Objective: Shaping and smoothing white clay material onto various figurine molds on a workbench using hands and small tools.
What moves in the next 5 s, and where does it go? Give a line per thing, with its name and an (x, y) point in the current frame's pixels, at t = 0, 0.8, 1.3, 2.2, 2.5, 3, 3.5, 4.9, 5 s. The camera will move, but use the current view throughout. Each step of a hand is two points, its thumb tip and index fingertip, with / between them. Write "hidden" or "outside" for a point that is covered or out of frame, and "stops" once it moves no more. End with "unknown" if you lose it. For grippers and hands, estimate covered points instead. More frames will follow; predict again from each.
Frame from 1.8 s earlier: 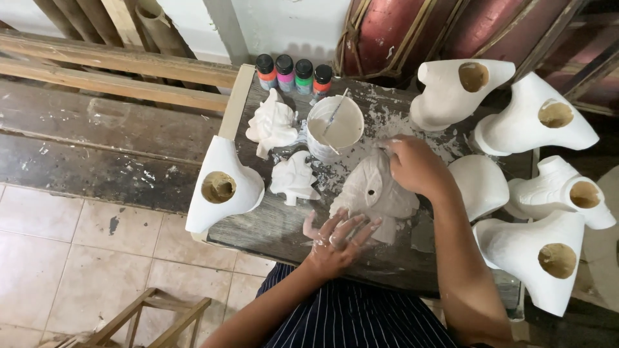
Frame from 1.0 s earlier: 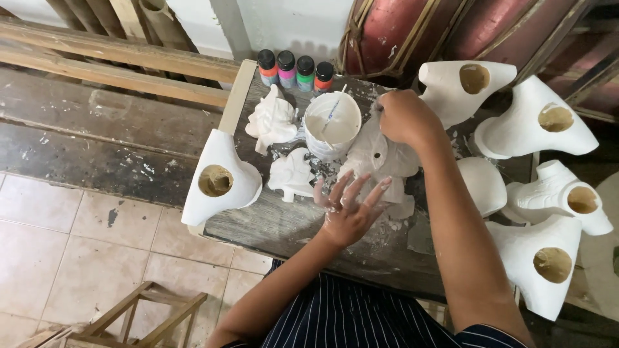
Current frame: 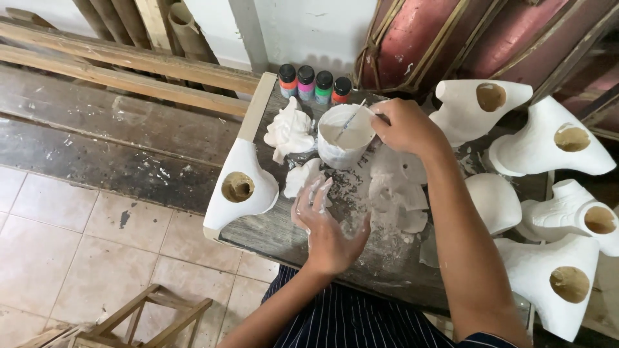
carved gray-white figurine head with small hole: (397, 179) (398, 173) (400, 167) (392, 158) (399, 150) (430, 156) stops
white torso figurine: (551, 276) (551, 276) (551, 276) (551, 276) (551, 276) (551, 276) (542, 266) (429, 221) (424, 221)
left hand: (365, 214)/(328, 185) (417, 229)/(410, 196) (417, 206)/(423, 183) (411, 186)/(407, 160) (414, 195)/(413, 173) (380, 219)/(373, 210) (420, 241)/(415, 227) (444, 247)/(423, 200) (445, 240)/(420, 201)
right hand: (368, 118)/(369, 111) (393, 128)/(395, 120) (398, 138)/(403, 139) (390, 124)/(393, 130) (410, 134)/(405, 124) (541, 286)/outside (520, 279)/(589, 286) (476, 234)/(498, 198) (466, 234)/(495, 200)

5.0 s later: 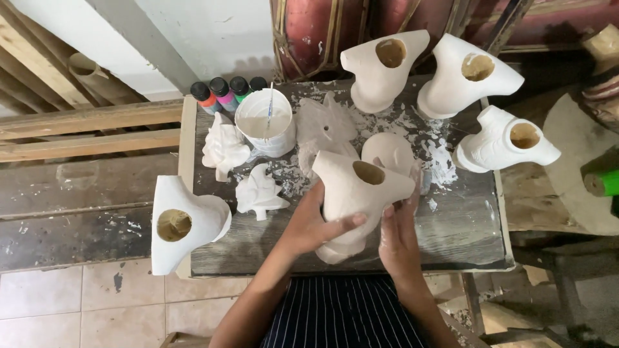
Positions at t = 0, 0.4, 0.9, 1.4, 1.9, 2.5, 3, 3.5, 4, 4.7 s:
white torso figurine: (356, 201) (352, 201) (359, 217) (365, 248) (360, 243) (350, 237) (317, 223) (345, 237) (335, 248) (336, 247)
gray sandpaper piece: (400, 214) (400, 214) (400, 214) (400, 214) (400, 214) (400, 214) (400, 214) (397, 219) (382, 239) (367, 235)
left hand: (370, 216)/(350, 182) (346, 204)/(338, 171) (358, 207)/(364, 181) (354, 220)/(369, 185) (358, 199)/(359, 177) (329, 191)/(347, 175) (306, 182)/(307, 174) (359, 202)/(356, 191) (355, 226)/(358, 207) (354, 194)/(363, 201)
right hand: (388, 203)/(411, 160) (369, 226)/(403, 180) (349, 252)/(363, 201) (392, 242)/(338, 236) (382, 234)/(337, 236) (372, 227)/(324, 239) (366, 220)/(356, 215) (392, 224)/(405, 217) (387, 237)/(388, 239) (358, 229)/(369, 235)

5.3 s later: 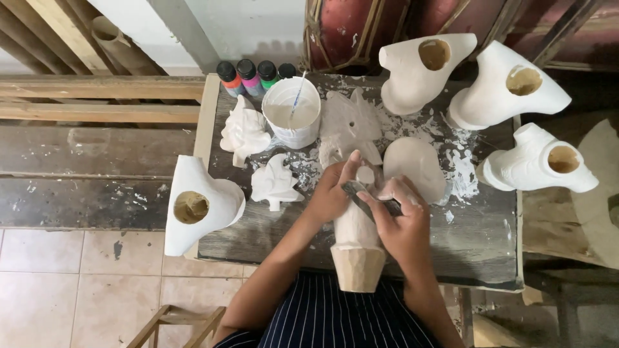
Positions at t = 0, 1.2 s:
white torso figurine: (358, 230) (370, 235)
gray sandpaper piece: (368, 200) (385, 201)
left hand: (360, 149)/(380, 179) (367, 138)/(393, 170)
right hand: (355, 195)/(379, 208) (372, 193)/(398, 211)

